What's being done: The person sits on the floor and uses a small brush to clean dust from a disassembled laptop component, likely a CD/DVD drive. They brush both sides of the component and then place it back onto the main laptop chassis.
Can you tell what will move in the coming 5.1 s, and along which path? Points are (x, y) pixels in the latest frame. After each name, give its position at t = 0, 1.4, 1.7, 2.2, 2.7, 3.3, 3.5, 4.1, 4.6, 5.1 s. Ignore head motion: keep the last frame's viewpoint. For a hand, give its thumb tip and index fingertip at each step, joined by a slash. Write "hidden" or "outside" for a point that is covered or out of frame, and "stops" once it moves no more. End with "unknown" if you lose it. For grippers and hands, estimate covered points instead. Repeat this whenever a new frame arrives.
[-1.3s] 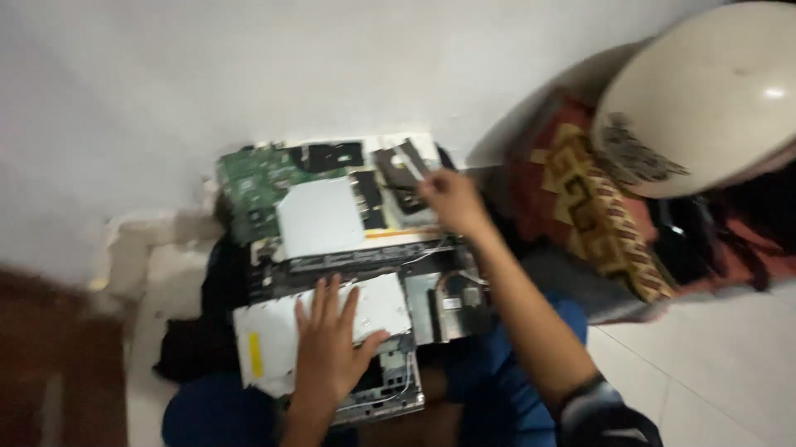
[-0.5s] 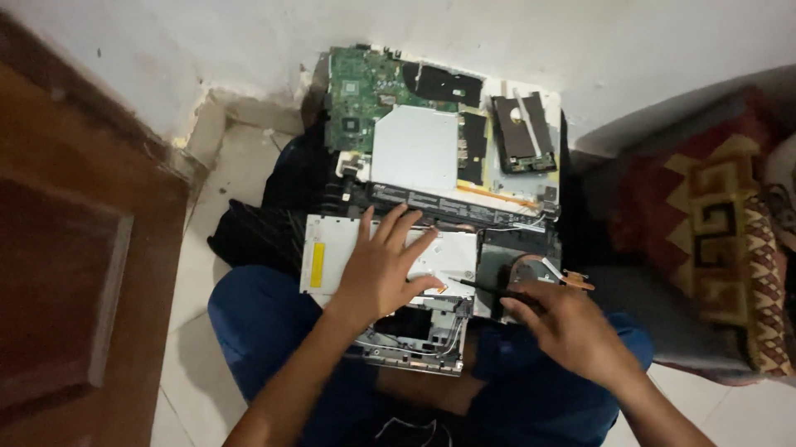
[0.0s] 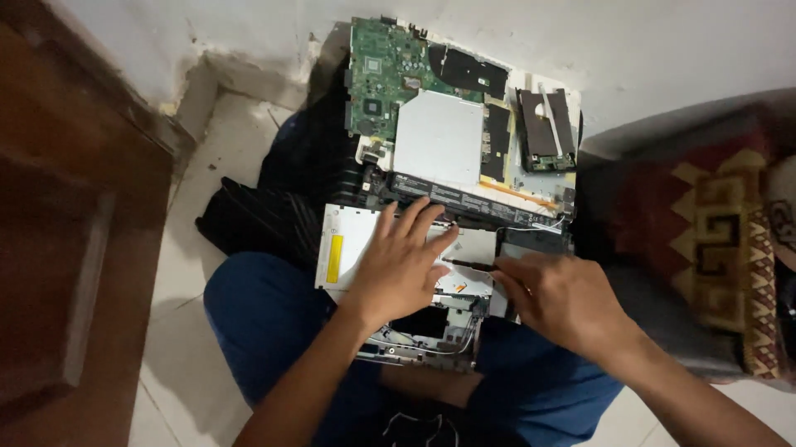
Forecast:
thin black screwdriver: (490, 268) hidden hidden hidden hidden hidden hidden (497, 250) (480, 263) (473, 254)
left hand: (445, 272)/(458, 235) (445, 268)/(457, 232) (448, 265)/(466, 249) (479, 250)/(494, 246) (476, 255)/(486, 253) (489, 255)/(492, 255) (491, 254)/(490, 256) (461, 261)/(460, 247) (432, 263)/(436, 248) (431, 262)/(436, 252)
right hand: (497, 274)/(500, 277) (493, 279)/(490, 282) (474, 273)/(482, 276) (433, 255)/(438, 239) (438, 264)/(410, 217) (447, 259)/(424, 201) (456, 258)/(438, 200) (511, 264)/(521, 258) (492, 271)/(501, 272) (489, 266)/(488, 271)

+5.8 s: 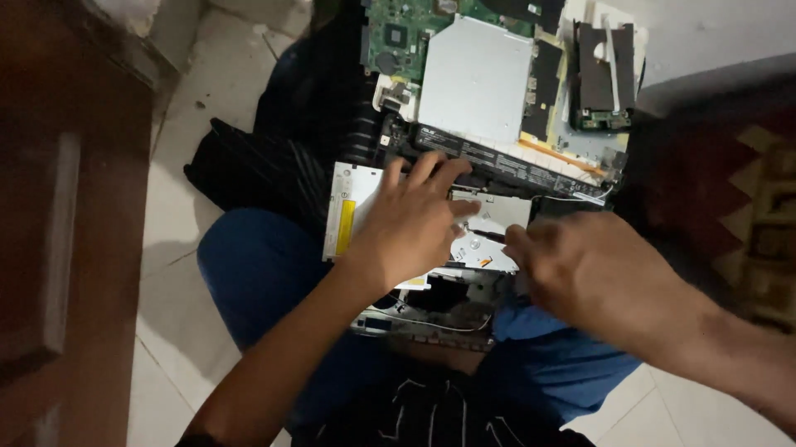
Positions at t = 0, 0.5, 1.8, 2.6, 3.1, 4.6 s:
thin black screwdriver: (505, 238) (534, 229) (528, 244) (522, 231) (538, 234) (534, 233)
left hand: (452, 235)/(475, 218) (457, 236)/(476, 218) (460, 232)/(475, 214) (458, 235)/(473, 218) (459, 247)/(476, 213) (468, 237)/(484, 188)
right hand: (538, 261)/(535, 266) (543, 252)/(535, 226) (543, 261)/(542, 252) (524, 238)/(525, 237) (550, 251)/(548, 227) (558, 252)/(548, 229)

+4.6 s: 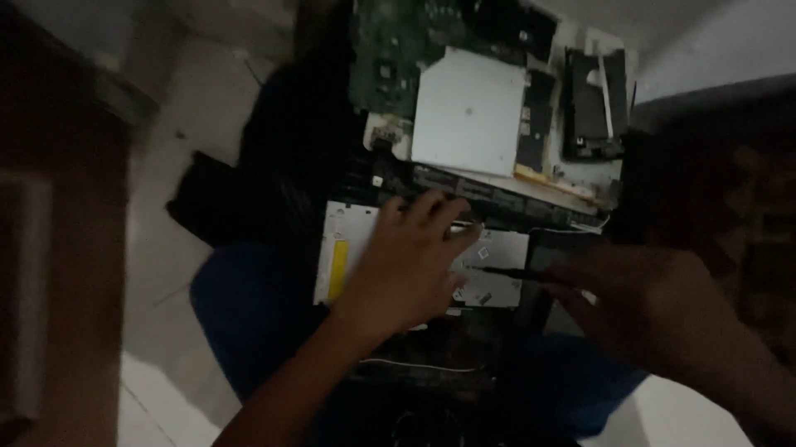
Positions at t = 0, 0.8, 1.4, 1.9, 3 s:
thin black screwdriver: (529, 276) (516, 281) (506, 272) (545, 240) (547, 239)
right hand: (554, 296)/(543, 272) (536, 305)/(541, 305) (523, 310)/(502, 293) (570, 261)/(557, 240) (566, 253)/(552, 238)

